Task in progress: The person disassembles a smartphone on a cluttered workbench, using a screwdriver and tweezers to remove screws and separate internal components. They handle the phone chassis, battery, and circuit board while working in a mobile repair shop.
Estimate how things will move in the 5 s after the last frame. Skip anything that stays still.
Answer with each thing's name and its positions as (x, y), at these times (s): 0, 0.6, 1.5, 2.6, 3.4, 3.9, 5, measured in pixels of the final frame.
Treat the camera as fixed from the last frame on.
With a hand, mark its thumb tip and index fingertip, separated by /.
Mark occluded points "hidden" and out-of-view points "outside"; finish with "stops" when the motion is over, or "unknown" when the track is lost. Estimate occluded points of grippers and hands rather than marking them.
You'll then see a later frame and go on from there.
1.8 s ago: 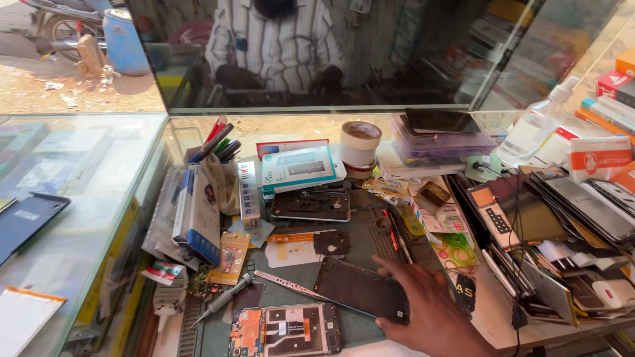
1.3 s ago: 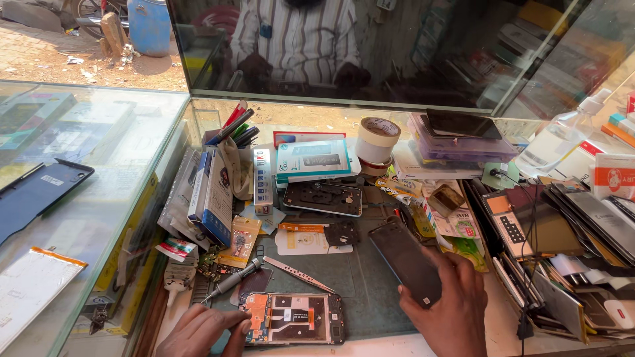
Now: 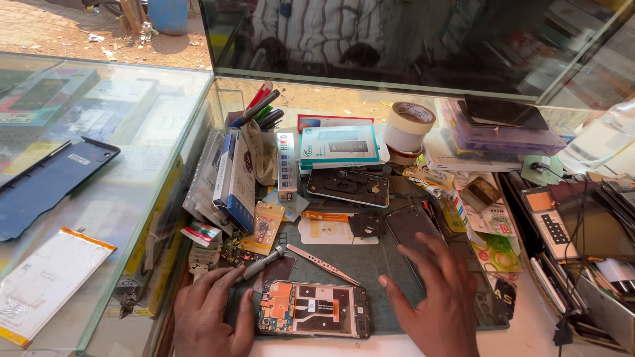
black phone display panel: (415, 241) (427, 240) stops
grey precision screwdriver: (259, 266) (263, 264) (277, 277) (432, 267) (420, 287) (417, 293) (421, 280)
opened phone chassis with orange circuit board: (314, 309) (314, 309) (314, 309) (329, 297) (340, 299) stops
perforated metal tweezers: (322, 265) (322, 265) (452, 226) (464, 237) stops
left hand: (244, 296)/(238, 271) (246, 281)/(243, 267) (257, 298)/(255, 283) (318, 331)/(315, 264) (330, 324)/(317, 268) (330, 325)/(318, 271) (335, 324)/(321, 272)
right hand: (387, 282)/(407, 250) (381, 286)/(381, 276) (468, 245)/(475, 242) (436, 271)/(446, 247) (405, 298)/(426, 260) (395, 301)/(415, 270) (419, 294)/(416, 252)

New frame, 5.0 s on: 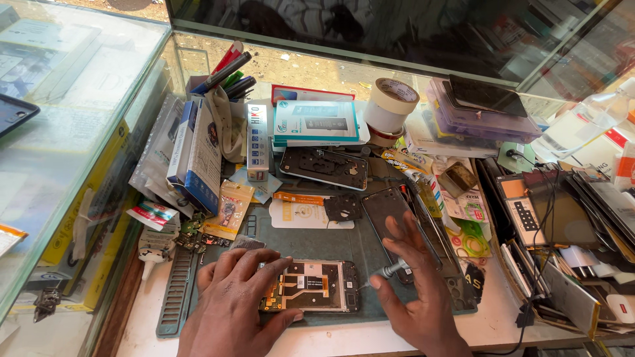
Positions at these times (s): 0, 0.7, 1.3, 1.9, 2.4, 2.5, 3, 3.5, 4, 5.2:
grey precision screwdriver: (389, 270) (388, 261) (387, 259) (395, 235) (342, 186) (344, 183) (362, 198) (359, 213) (340, 215) (396, 259)
right hand: (385, 284)/(385, 242) (389, 273)/(389, 231) (395, 268)/(390, 225) (384, 246)/(408, 198) (331, 190)/(333, 186) (332, 186)/(334, 183) (351, 204)/(357, 206) (349, 219)/(360, 219) (333, 224)/(341, 213) (375, 272)/(383, 251)

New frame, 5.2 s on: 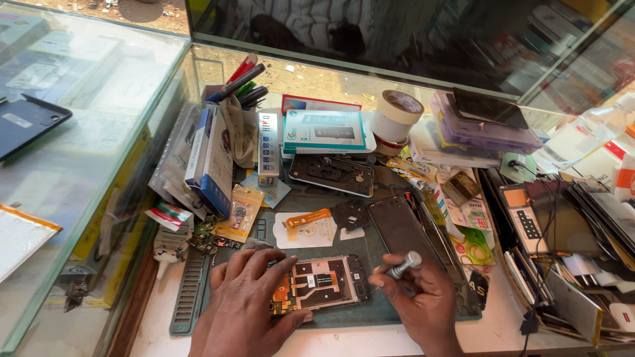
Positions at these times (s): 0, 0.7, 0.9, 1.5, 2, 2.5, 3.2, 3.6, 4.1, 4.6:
grey precision screwdriver: (401, 268) (396, 279) (392, 281) (395, 281) (390, 276) (391, 277) (390, 269) (384, 241) (386, 262) (388, 274)
right hand: (380, 280)/(388, 259) (377, 290)/(384, 275) (376, 292)/(377, 265) (396, 285)/(392, 257) (399, 286)/(390, 251) (398, 286)/(388, 254) (386, 284)/(395, 235) (373, 255)/(392, 204) (375, 274)/(388, 228) (371, 288)/(391, 250)

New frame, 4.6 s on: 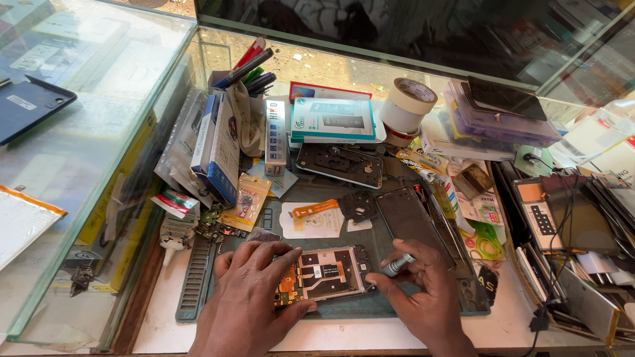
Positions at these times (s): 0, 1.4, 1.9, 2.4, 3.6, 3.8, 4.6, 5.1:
grey precision screwdriver: (395, 267) (398, 267) (396, 265) (396, 267) (401, 244) (389, 234) (350, 196) (403, 247)
right hand: (377, 280)/(399, 242) (390, 279)/(395, 240) (400, 274)/(397, 236) (402, 276)/(399, 234) (391, 257)/(416, 203) (378, 244)/(402, 195) (343, 196)/(345, 190) (389, 256)/(394, 245)

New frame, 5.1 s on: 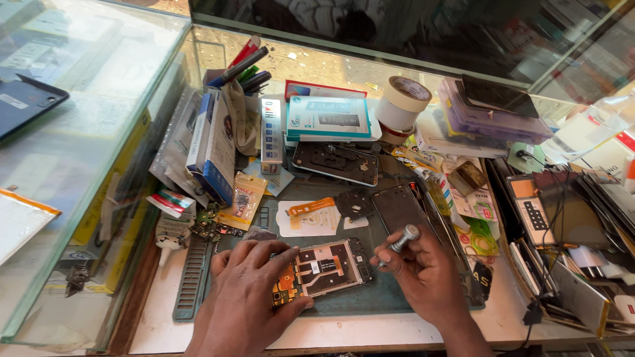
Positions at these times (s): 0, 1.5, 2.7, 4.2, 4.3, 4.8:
right hand: (385, 254)/(390, 243) (386, 240)/(405, 199) (379, 248)/(382, 216) (397, 247)/(392, 209) (392, 245)/(392, 209) (385, 247)/(399, 201)

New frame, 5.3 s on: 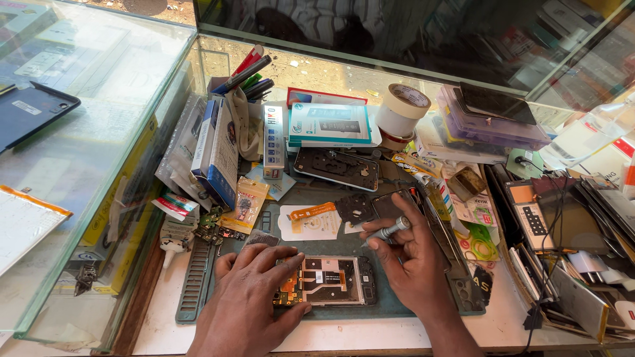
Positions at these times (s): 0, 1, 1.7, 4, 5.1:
grey precision screwdriver: (389, 231) (377, 208) (395, 234) hidden (384, 229)
left hand: (304, 309)/(298, 257) (308, 308)/(296, 245) (296, 289)/(287, 284) (300, 275)/(287, 281) (296, 281)/(286, 281)
right hand: (374, 243)/(395, 198) (364, 216)/(367, 208) (382, 244)/(397, 214) unknown

